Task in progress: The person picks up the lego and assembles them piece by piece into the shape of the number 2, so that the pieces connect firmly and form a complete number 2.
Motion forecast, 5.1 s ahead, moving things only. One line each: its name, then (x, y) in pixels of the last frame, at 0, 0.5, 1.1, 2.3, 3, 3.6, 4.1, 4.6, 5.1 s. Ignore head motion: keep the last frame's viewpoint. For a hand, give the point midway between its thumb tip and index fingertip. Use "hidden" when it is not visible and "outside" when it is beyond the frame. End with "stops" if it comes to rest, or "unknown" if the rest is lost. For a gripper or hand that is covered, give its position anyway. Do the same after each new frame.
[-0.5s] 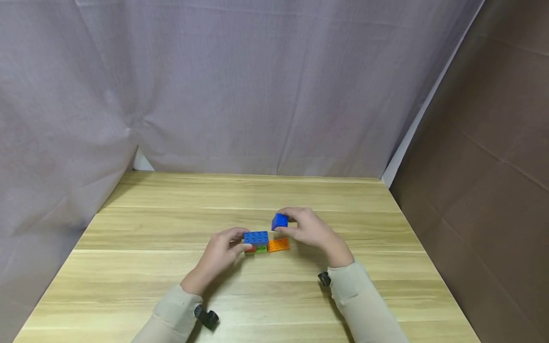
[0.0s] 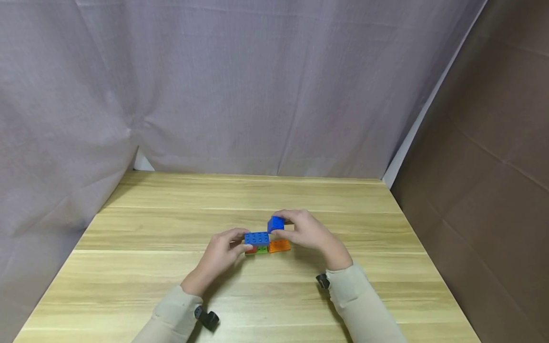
small blue square lego brick: (276, 225) (274, 226) (272, 228) (267, 232) stops
right hand: (281, 226) (279, 227) (277, 230) (271, 234) stops

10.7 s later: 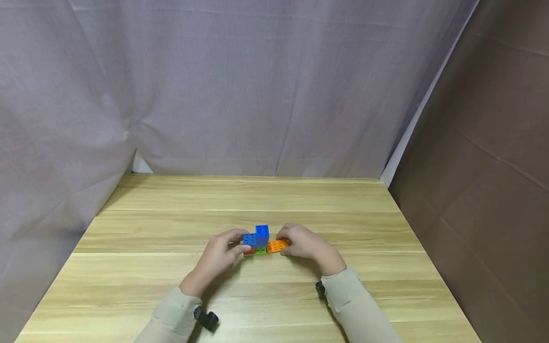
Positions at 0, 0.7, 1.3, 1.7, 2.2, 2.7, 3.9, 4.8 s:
flat orange lego brick: (278, 246) (279, 241) (277, 234) (277, 226) (273, 220) (267, 220) (256, 228) (256, 229)
right hand: (287, 245) (288, 241) (287, 234) (287, 227) (283, 220) (278, 221) (267, 229) (267, 230)

